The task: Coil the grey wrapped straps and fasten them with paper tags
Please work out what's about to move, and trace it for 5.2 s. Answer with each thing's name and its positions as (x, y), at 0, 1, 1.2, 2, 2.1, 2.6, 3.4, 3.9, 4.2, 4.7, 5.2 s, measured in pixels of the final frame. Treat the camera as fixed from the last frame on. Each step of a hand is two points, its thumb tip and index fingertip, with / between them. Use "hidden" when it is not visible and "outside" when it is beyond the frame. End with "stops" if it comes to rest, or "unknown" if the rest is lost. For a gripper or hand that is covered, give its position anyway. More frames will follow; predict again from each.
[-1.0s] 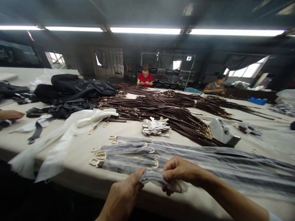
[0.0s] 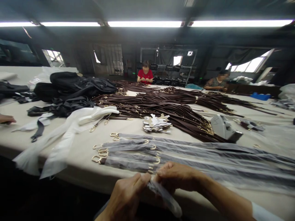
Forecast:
grey plastic-wrapped strap: (157, 188) (156, 171) (156, 170) (156, 177) (157, 174) (152, 181) (150, 158) (141, 173) (134, 182) (133, 162) (131, 170)
left hand: (144, 190)/(151, 178) (145, 172)/(151, 171) (145, 171)/(150, 172) (149, 190)/(160, 190) (147, 179)/(150, 187) (143, 182)/(150, 169) (145, 173)/(149, 177) (128, 191)/(133, 184) (132, 169)/(133, 181) (131, 194)/(132, 192) unknown
right hand: (157, 175)/(158, 191) (161, 173)/(153, 188) (162, 165)/(159, 183) (175, 180)/(159, 180) (167, 183)/(153, 163) (155, 175)/(150, 196) (160, 142)/(155, 135) (144, 188)/(139, 182) (136, 176)/(132, 195) (133, 168)/(134, 167) (139, 154)/(127, 174)

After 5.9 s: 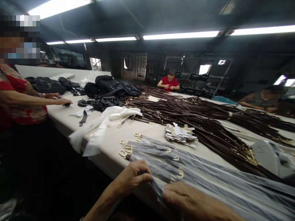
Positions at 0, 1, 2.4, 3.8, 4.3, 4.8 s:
grey plastic-wrapped strap: (159, 189) (166, 175) (193, 196) (166, 161) (162, 154) (158, 146)
left hand: (152, 178)/(150, 182) (154, 188)/(156, 185) (189, 196)/(190, 192) (165, 168)/(165, 170) unknown
right hand: (163, 194)/(167, 210) (162, 196)/(170, 190) (194, 164)/(212, 205) (172, 172)/(168, 168) (179, 136)/(175, 135) (178, 129)/(177, 131)

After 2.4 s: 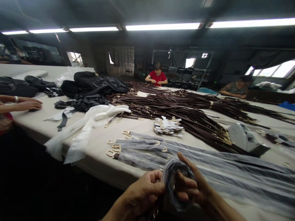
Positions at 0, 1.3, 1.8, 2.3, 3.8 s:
grey plastic-wrapped strap: (177, 183) (155, 154) (150, 148) (146, 141) (160, 153)
left hand: (172, 185)/(175, 180) (154, 161)/(155, 163) unknown
right hand: (178, 154)/(194, 187) (160, 164)/(157, 161) (168, 129)/(164, 128) (166, 122)/(165, 124) (162, 157)/(156, 154)

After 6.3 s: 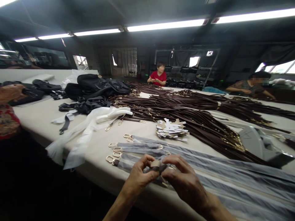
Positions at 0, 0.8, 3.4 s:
left hand: (159, 172)/(156, 166) (162, 176)/(161, 175) unknown
right hand: (169, 173)/(163, 179) (165, 171)/(162, 170) unknown

